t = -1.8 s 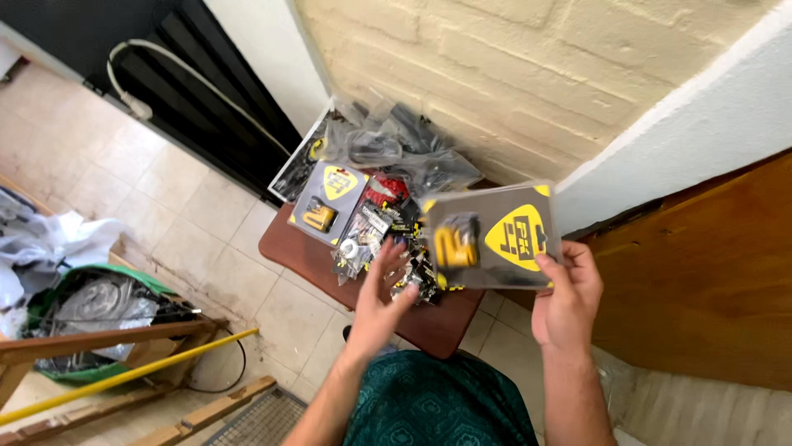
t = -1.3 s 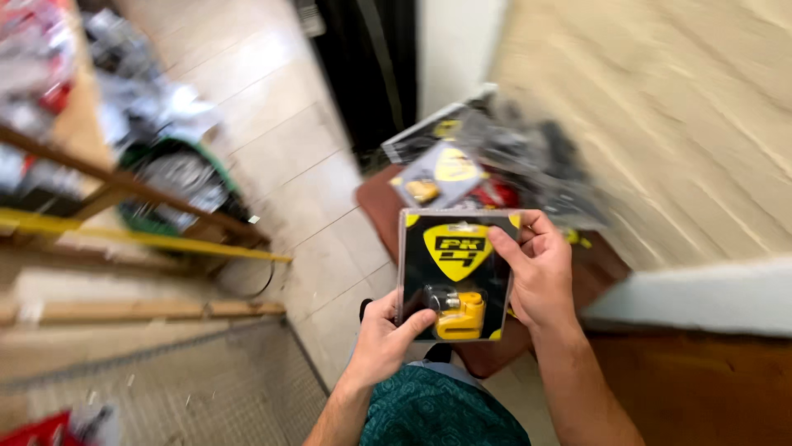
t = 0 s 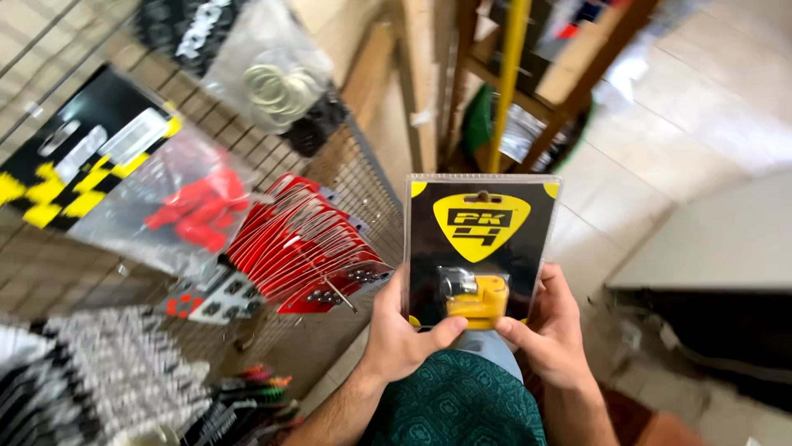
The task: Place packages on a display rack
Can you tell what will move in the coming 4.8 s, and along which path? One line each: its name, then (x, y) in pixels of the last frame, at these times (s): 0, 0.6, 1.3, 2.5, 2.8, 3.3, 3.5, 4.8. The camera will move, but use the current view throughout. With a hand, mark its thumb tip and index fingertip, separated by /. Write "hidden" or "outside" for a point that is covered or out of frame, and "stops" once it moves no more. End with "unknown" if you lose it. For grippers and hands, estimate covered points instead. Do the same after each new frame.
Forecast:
PK4 yellow disc lock package: (478, 254) (470, 248) (455, 299) (373, 438) (381, 437) (379, 421) (379, 402) (459, 326)
left hand: (463, 320)/(442, 264) (503, 312)/(453, 280) (492, 372)/(438, 336) outside outside outside outside (454, 362)/(450, 362)
right hand: (499, 321)/(514, 276) (527, 292)/(510, 246) (507, 332)/(486, 283) outside/(408, 405) outside/(407, 401) (443, 428)/(418, 389) (440, 424)/(420, 385) (489, 329)/(481, 324)

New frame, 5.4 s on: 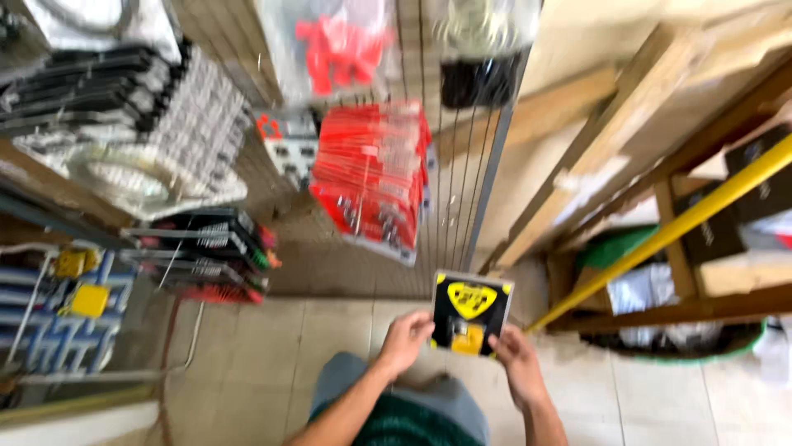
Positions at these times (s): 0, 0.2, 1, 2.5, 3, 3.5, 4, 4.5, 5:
PK4 yellow disc lock package: (469, 315) (475, 292) (447, 261) (442, 259) (445, 266) (459, 267) (456, 260) (451, 259) (459, 262)
left hand: (432, 326)/(433, 326) (439, 304)/(441, 301) (423, 259)/(425, 257) (424, 260)/(426, 257) (434, 270)/(435, 270) (444, 268)/(445, 268) (441, 264)/(442, 262) (433, 255)/(435, 256) (438, 227)/(457, 246)
right hand: (489, 339)/(490, 331) (495, 313)/(493, 307) (468, 272)/(468, 268) (474, 267)/(483, 251) (481, 265)/(488, 251) (497, 268)/(506, 256) (491, 260)/(500, 248) (480, 263)/(490, 254) (488, 270)/(499, 259)

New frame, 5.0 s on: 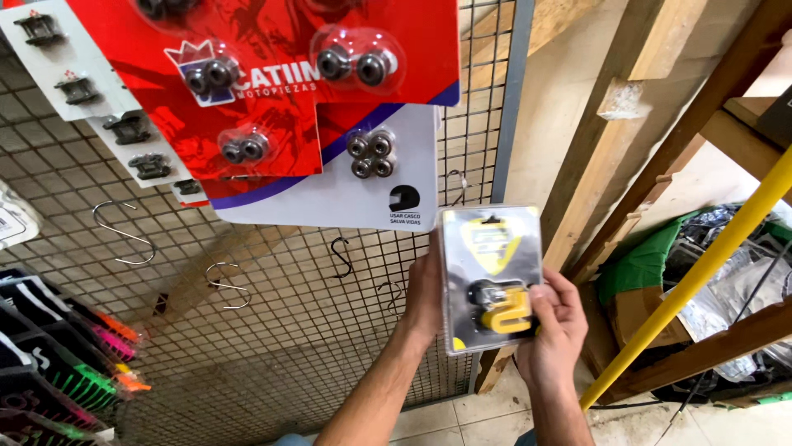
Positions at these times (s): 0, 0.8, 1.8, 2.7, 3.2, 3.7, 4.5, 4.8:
PK4 yellow disc lock package: (493, 279) (462, 276) (468, 219) stops
left hand: (434, 238)/(468, 272) (420, 285)/(437, 278) outside outside unknown
right hand: (535, 295)/(543, 274) (496, 291)/(499, 282) (541, 408)/(519, 382) outside unknown

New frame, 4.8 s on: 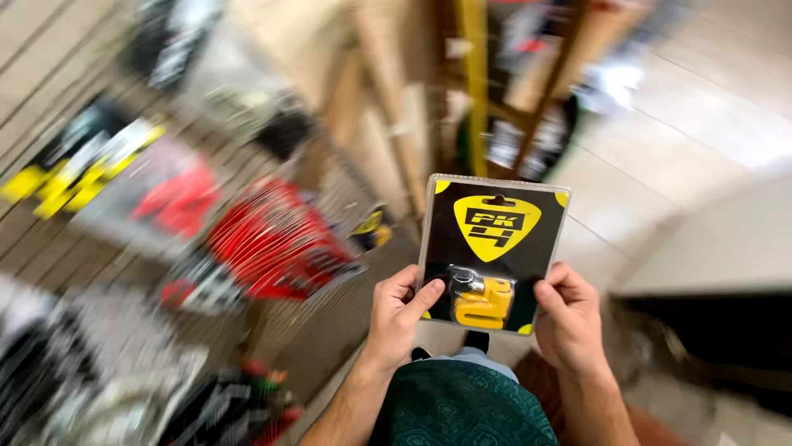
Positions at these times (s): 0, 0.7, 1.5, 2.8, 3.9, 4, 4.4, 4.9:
PK4 yellow disc lock package: (491, 254) (312, 319) (419, 302) (386, 240) (382, 232) (382, 232) hidden hidden
left hand: (440, 282)/(442, 291) (292, 381)/(296, 384) (400, 349)/(393, 353) (385, 273)/(378, 270) (522, 311)/(535, 303) (546, 334)/(544, 331) (605, 445)/(616, 444) outside
right hand: (543, 286)/(543, 295) (376, 294)/(384, 300) (454, 282)/(449, 281) (399, 235)/(406, 237) (508, 291)/(512, 286) (548, 320)/(549, 316) outside outside

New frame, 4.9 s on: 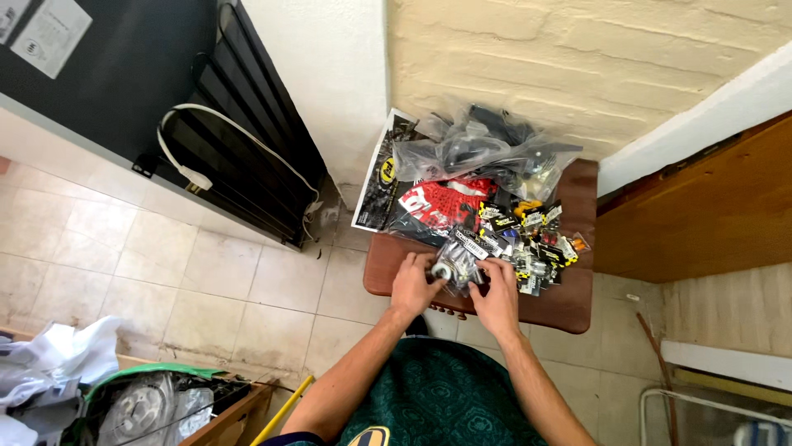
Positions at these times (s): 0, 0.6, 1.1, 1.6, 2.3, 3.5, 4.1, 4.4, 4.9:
PK4 yellow disc lock package: (537, 177) (537, 177) (537, 177) (538, 179) (554, 185) (635, 207) (576, 237) (401, 243) outside
clear plastic bag of black parts: (452, 154) (452, 154) (452, 154) (452, 154) (452, 154) (398, 209) (472, 157) hidden hidden
left hand: (445, 283)/(433, 260) (442, 282)/(434, 265) (425, 269)/(419, 266) (439, 293)/(431, 273) (428, 285)/(420, 267) (404, 227)/(406, 228) (465, 235)/(470, 196) (412, 264)/(405, 264) outside
right hand: (473, 284)/(479, 265) (518, 259)/(524, 251) (576, 268)/(581, 263) (528, 187)/(551, 159) (554, 171)/(568, 170) (696, 209)/(720, 211) (633, 238)/(652, 225) (407, 211)/(396, 187) outside

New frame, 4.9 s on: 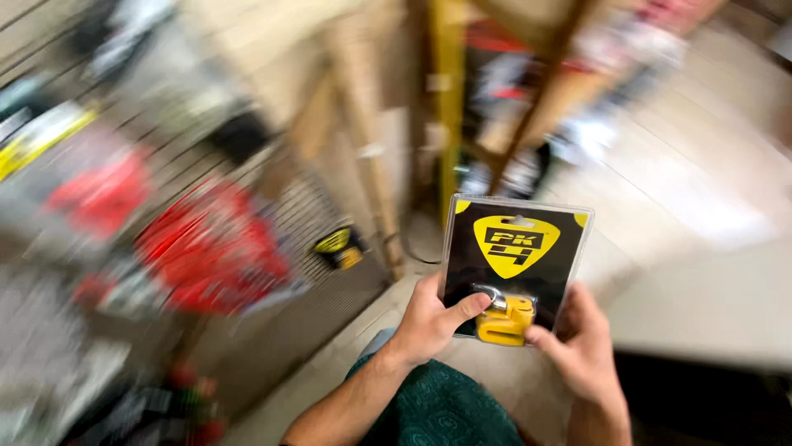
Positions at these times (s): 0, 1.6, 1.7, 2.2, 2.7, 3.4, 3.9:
PK4 yellow disc lock package: (512, 271) (419, 279) (417, 279) (379, 270) (361, 252) (338, 247) (337, 250)
left hand: (488, 296)/(490, 276) (402, 313)/(387, 286) (405, 308)/(391, 283) (387, 289)/(363, 275) (368, 265)/(340, 253) (348, 270)/(315, 261) (344, 271)/(310, 260)
right hand: (529, 332)/(538, 280) (429, 311)/(423, 288) (426, 307)/(417, 287) (395, 284)/(388, 262) (374, 254)/(365, 235) (358, 258)/(359, 225) (360, 258)/(359, 226)

